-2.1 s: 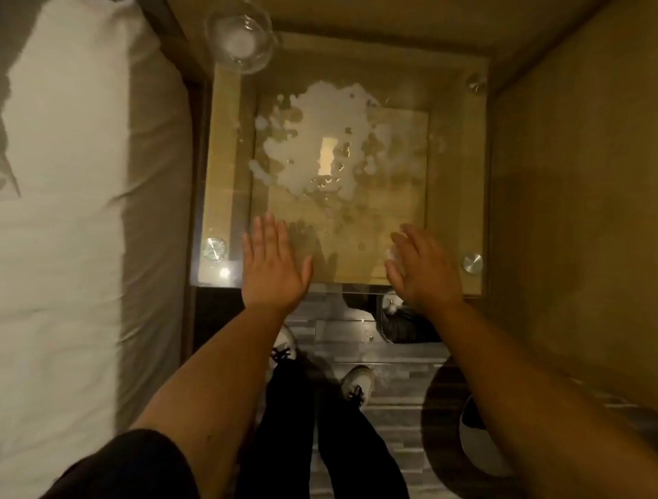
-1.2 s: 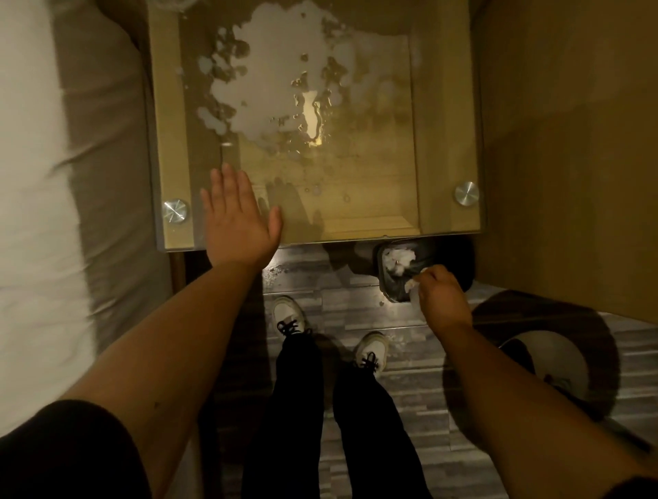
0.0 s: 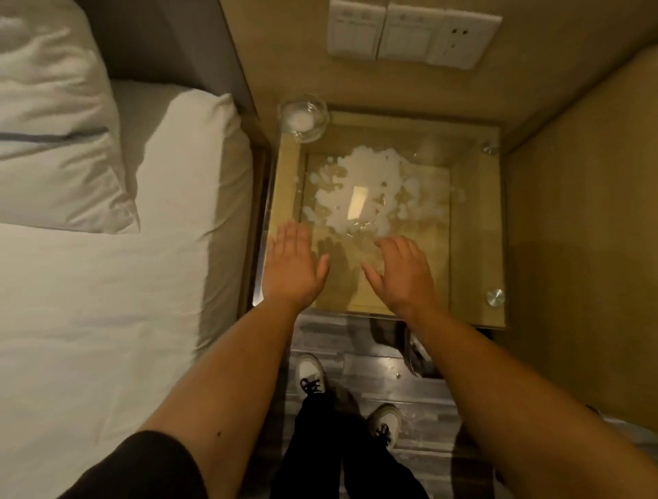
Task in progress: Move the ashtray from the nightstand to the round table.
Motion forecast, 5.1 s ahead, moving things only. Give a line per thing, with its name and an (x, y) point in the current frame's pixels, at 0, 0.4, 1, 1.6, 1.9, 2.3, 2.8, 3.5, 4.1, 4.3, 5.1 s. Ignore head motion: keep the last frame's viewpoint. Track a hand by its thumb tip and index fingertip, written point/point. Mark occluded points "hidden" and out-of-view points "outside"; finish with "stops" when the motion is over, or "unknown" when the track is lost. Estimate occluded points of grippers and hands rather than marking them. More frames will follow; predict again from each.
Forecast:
round glass ashtray: (303, 118) (303, 118) (304, 119) (319, 120) (381, 150) (493, 258) (623, 484) outside outside outside outside
left hand: (326, 252)/(299, 221) (303, 195)/(274, 156) (308, 142)/(274, 99) (327, 142)/(302, 103) (382, 179)/(365, 122) (485, 293)/(495, 224) outside outside outside outside outside
right hand: (365, 263)/(376, 242) (339, 179)/(367, 140) (309, 143)/(326, 95) (318, 145)/(342, 96) (373, 178)/(413, 129) (472, 285)/(536, 251) outside outside outside outside outside

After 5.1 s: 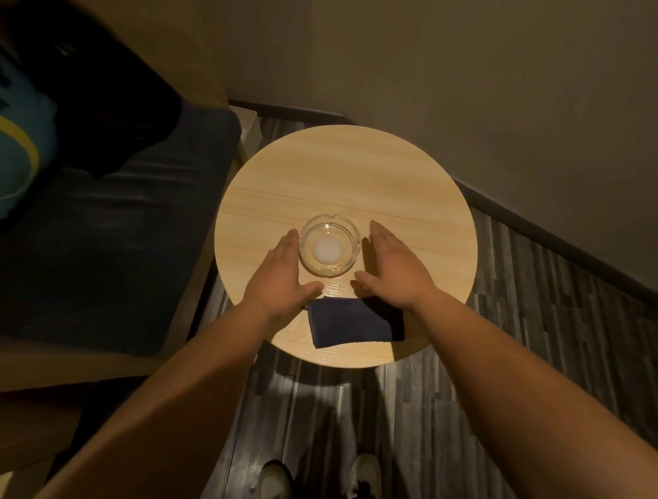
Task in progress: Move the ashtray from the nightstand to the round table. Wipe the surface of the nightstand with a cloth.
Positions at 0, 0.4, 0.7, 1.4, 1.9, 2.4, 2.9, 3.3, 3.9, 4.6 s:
folded dark blue cloth: (356, 321) (356, 321) (355, 322) (299, 444) outside outside outside outside outside outside
left hand: (322, 282)/(300, 229) (390, 336)/(375, 286) (396, 367)/(369, 296) (292, 469)/(285, 419) outside outside outside outside outside outside
right hand: (355, 272)/(372, 220) (400, 285)/(413, 256) (403, 289)/(413, 265) (344, 341)/(353, 320) outside outside outside outside outside outside

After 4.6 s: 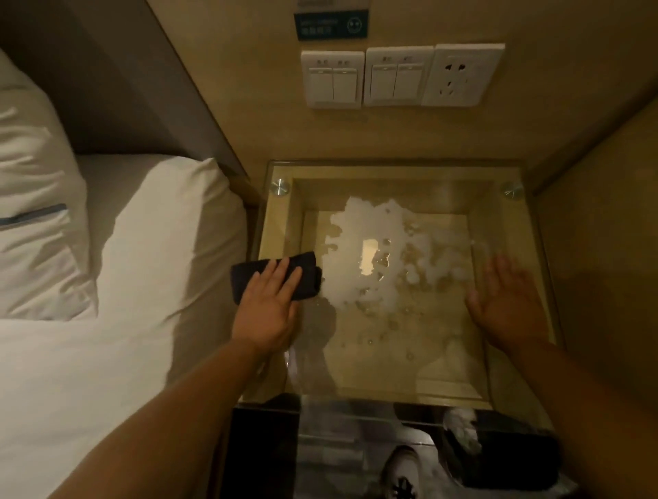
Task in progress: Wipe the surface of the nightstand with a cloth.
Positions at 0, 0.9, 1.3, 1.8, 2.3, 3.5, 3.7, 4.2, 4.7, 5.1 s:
folded dark blue cloth: (276, 279) (288, 370) (338, 155) (339, 199) (327, 304) (343, 407) (368, 415) (363, 158) (376, 194) (374, 299)
left hand: (295, 298)/(294, 270) (273, 352)/(286, 348) (334, 161)/(331, 154) (358, 212)/(359, 187) (350, 320)/(347, 287) (369, 439)/(364, 399) (399, 437)/(394, 400) (377, 162)/(375, 148) (398, 204)/(399, 181) (400, 314)/(397, 286)
right hand: (471, 287)/(490, 256) (470, 296)/(493, 269) (469, 302)/(490, 279) (470, 301)/(492, 277) stops

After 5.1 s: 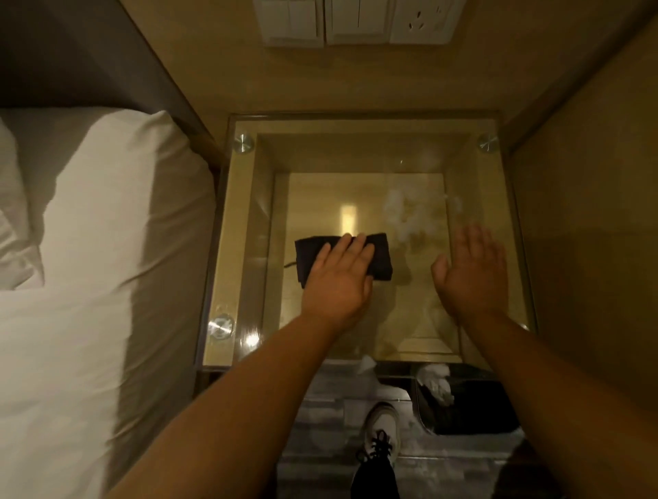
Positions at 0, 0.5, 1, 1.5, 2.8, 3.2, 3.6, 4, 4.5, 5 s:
folded dark blue cloth: (343, 258) (355, 346) (363, 358) (372, 358) (355, 147) (402, 125) (400, 208) (398, 343) (347, 367) (399, 225)
left hand: (369, 272)/(368, 244) (386, 368)/(378, 332) (397, 376)/(385, 342) (397, 387)/(391, 347) (349, 137)/(350, 137) (422, 138)/(423, 111) (422, 228)/(424, 198) (422, 376)/(416, 342) (361, 405)/(369, 363) (394, 195)/(399, 198)
right hand: (443, 256)/(464, 228) (447, 254)/(462, 226) (453, 257)/(462, 225) (462, 264)/(465, 231) (463, 269)/(463, 243) (459, 270)/(463, 240) (470, 267)/(470, 238) (479, 278)/(483, 255) (477, 297)/(481, 267) (476, 298)/(480, 274)

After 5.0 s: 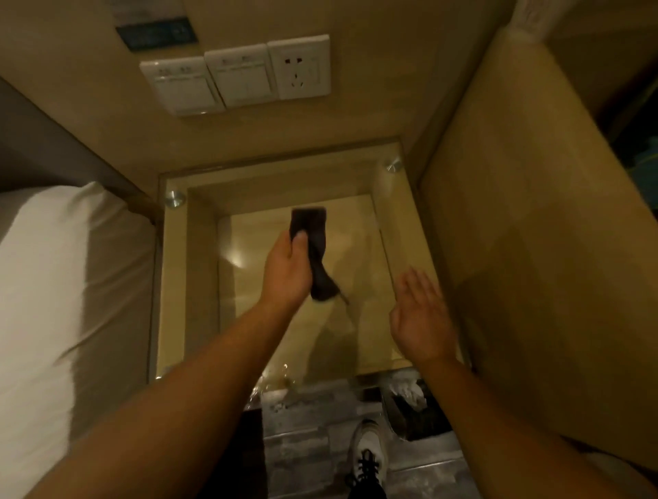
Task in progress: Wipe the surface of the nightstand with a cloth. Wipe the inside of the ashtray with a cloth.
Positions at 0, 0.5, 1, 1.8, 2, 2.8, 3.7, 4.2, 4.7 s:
folded dark blue cloth: (311, 253) (358, 165) (360, 316) (276, 395) (271, 390) outside outside outside outside
left hand: (300, 229)/(309, 229) (378, 177)/(378, 154) (380, 339)/(386, 304) (281, 414)/(295, 374) (258, 409)/(272, 370) outside outside outside outside
right hand: (397, 304)/(403, 281) (399, 305)/(403, 278) (418, 296)/(420, 272) (304, 432)/(311, 382) (315, 422)/(306, 381) outside outside outside outside

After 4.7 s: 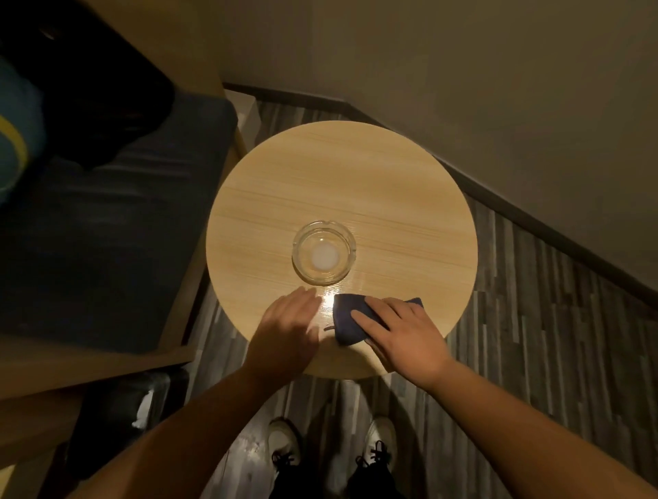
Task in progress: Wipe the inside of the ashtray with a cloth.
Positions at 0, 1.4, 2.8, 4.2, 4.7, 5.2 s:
round glass ashtray: (324, 252) (322, 252) (326, 255) (329, 253) (336, 260) (335, 259)
folded dark blue cloth: (375, 319) (333, 252) (331, 251) (323, 244) (330, 273) (330, 252)
left hand: (313, 322)/(317, 301) (305, 259)/(303, 219) (308, 264)/(317, 226) (316, 269)/(312, 232) (319, 277)/(317, 238) (321, 276)/(314, 237)
right hand: (369, 339)/(359, 311) (337, 258)/(326, 248) (342, 252)/(328, 251) (322, 244)/(324, 236) (327, 268)/(332, 263) (331, 244)/(338, 241)

